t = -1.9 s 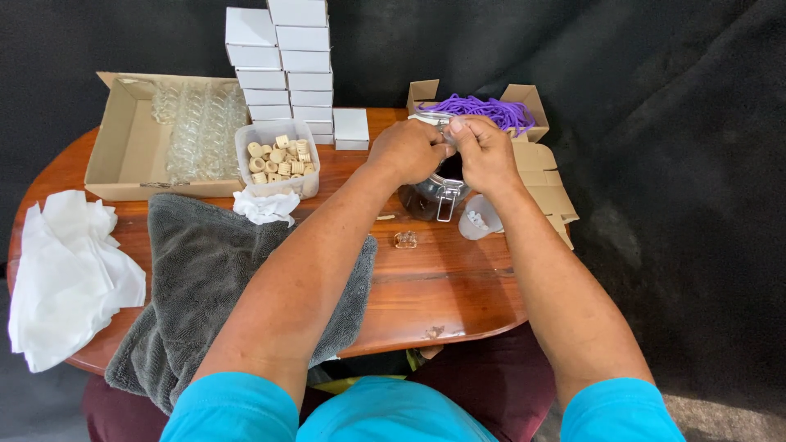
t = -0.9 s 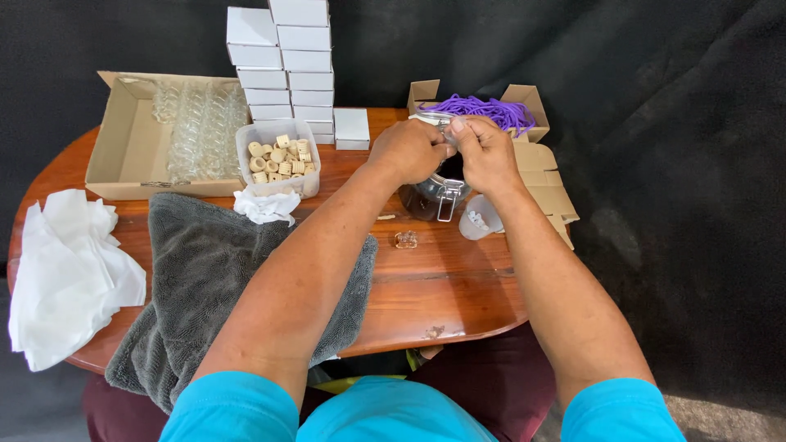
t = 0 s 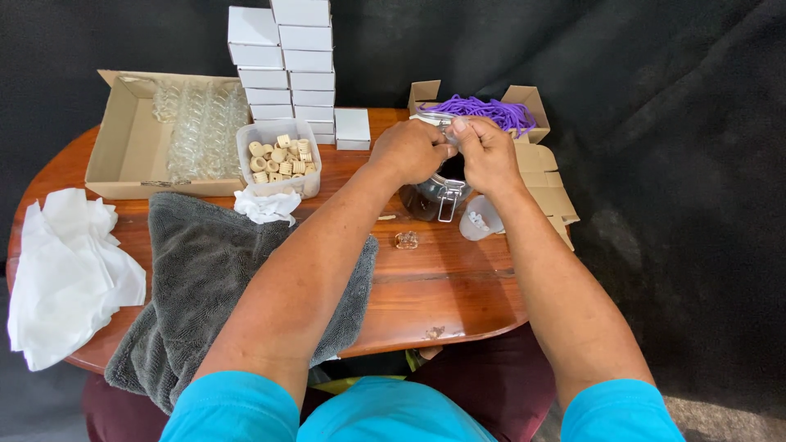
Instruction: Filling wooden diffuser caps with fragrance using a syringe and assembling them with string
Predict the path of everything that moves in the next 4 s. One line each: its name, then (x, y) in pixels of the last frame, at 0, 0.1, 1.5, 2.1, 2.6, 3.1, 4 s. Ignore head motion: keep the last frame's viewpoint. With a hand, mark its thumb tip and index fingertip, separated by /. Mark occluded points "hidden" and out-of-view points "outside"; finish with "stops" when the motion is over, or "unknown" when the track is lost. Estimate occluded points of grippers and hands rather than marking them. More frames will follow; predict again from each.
clear plastic syringe: (451, 136) (451, 137) (450, 135) (447, 147) (456, 145) (462, 138) (430, 169)
small glass diffuser bottle: (407, 239) (407, 239) (407, 239) (407, 239) (409, 240) (414, 217) (408, 235)
left hand: (452, 152)/(449, 147) (450, 149)/(449, 148) (456, 153)/(450, 143) (424, 235)/(411, 205) (404, 252)/(401, 236) (419, 225)/(423, 212) (413, 241)/(418, 224)
right hand: (456, 124)/(451, 132) (456, 124)/(449, 131) (454, 125)/(450, 132) (448, 129)/(442, 136) (472, 114)/(463, 119) (490, 101)/(472, 109) (440, 132)/(432, 137)

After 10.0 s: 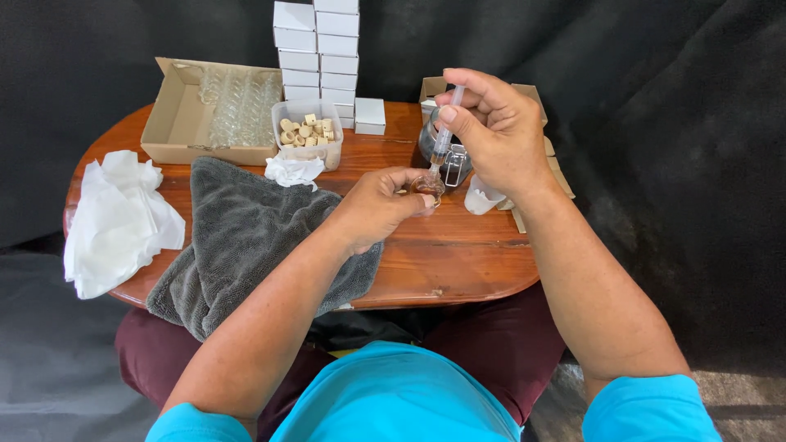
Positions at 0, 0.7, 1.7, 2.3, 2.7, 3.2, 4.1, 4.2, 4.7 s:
right hand: (443, 110)/(447, 76) (441, 111)/(445, 79) (441, 111)/(445, 79) (441, 110)/(444, 79) (441, 110)/(444, 80) (441, 109)/(444, 79) (442, 111)/(445, 81) (451, 99)/(446, 80) (452, 96)/(446, 83)

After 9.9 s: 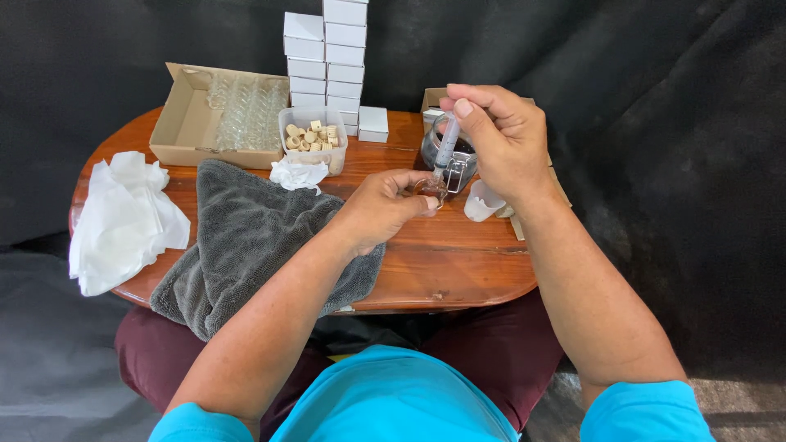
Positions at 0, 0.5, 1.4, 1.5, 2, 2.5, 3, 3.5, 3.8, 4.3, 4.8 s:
clear plastic syringe: (450, 138) (445, 136) (445, 135) (447, 134) (457, 129) (467, 185) (452, 242) (447, 233) stops
small glass diffuser bottle: (432, 192) (430, 188) (430, 181) (429, 180) (428, 177) (408, 182) (415, 216) stops
left hand: (436, 202)/(445, 183) (433, 199)/(443, 182) (436, 191)/(443, 170) (436, 189)/(443, 169) (435, 187)/(444, 165) (415, 194)/(417, 168) (419, 228)/(420, 209) (414, 229)/(417, 215) (414, 229)/(415, 215) (410, 228)/(412, 197) (375, 228)/(370, 219)
right hand: (459, 104)/(448, 93) (449, 110)/(443, 90) (446, 114)/(447, 89) (448, 113)/(450, 89) (460, 113)/(469, 81) (477, 189)/(492, 174) (447, 256)/(458, 251) (443, 246)/(448, 240) (444, 248)/(447, 242) (444, 248)/(449, 241) (478, 217)/(484, 208)

